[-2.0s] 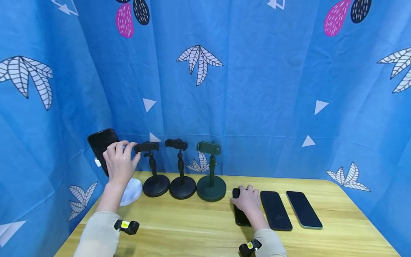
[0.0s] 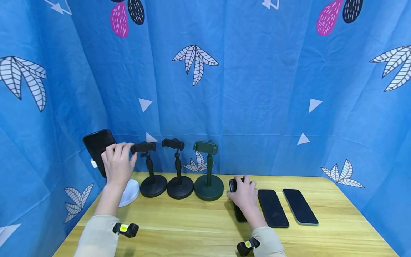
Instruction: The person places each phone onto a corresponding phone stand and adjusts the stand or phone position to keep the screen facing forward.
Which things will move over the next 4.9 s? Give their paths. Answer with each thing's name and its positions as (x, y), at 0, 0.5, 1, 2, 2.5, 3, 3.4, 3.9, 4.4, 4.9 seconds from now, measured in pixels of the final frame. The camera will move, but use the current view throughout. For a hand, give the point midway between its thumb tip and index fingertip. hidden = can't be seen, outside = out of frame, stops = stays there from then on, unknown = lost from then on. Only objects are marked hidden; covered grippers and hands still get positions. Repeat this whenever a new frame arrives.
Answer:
black smartphone: (240, 201) (240, 196) (240, 192) (237, 187) (230, 188) (217, 188) (206, 185) (191, 180) (182, 175) (176, 170)
right hand: (233, 183) (232, 180) (232, 175) (228, 170) (221, 172) (209, 172) (197, 170) (183, 165) (173, 160) (167, 155)

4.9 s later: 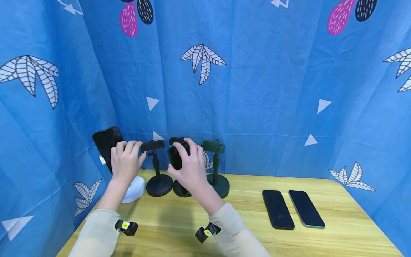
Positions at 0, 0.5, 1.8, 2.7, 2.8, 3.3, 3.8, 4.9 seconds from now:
black smartphone: (182, 168) (178, 162) (170, 151) (164, 147) (163, 147) (157, 145) (154, 144) (151, 145)
right hand: (173, 154) (169, 149) (162, 140) (156, 136) (155, 135) (150, 135) (147, 136) (145, 135)

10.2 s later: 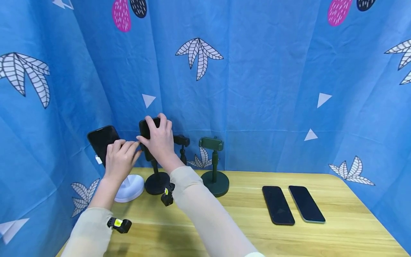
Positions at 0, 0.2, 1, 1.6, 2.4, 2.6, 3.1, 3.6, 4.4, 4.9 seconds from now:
left hand: (143, 145) (143, 146) (141, 148) (139, 149) (150, 155) (153, 156) (158, 157) (166, 150) (171, 139) (172, 138)
right hand: (144, 127) (144, 127) (144, 127) (145, 129) (162, 137) (167, 139) (182, 142) (202, 153) (235, 162) (250, 165)

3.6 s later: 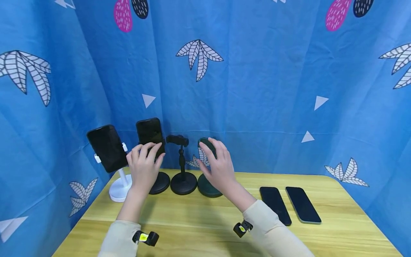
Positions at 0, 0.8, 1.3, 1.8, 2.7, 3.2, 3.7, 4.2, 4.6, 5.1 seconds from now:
black smartphone: (275, 206) (275, 206) (275, 206) (275, 206) (275, 206) (275, 206) (274, 205) (273, 204) (272, 202) (269, 196)
left hand: (165, 149) (170, 138) (171, 138) (171, 140) stops
right hand: (201, 152) (233, 161) (247, 165) (256, 170) (260, 183) (261, 188) (261, 189) (261, 188) (260, 185) (258, 178)

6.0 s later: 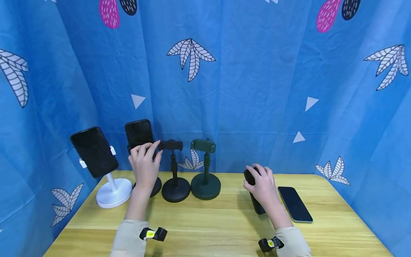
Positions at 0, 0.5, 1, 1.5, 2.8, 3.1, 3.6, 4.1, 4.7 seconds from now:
black smartphone: (258, 191) (254, 187) (246, 182) (239, 181) (216, 180) (211, 179) (203, 175) (198, 170) (192, 165)
right hand: (246, 172) (243, 169) (234, 165) (227, 165) (203, 166) (198, 165) (191, 162) (185, 157) (179, 150)

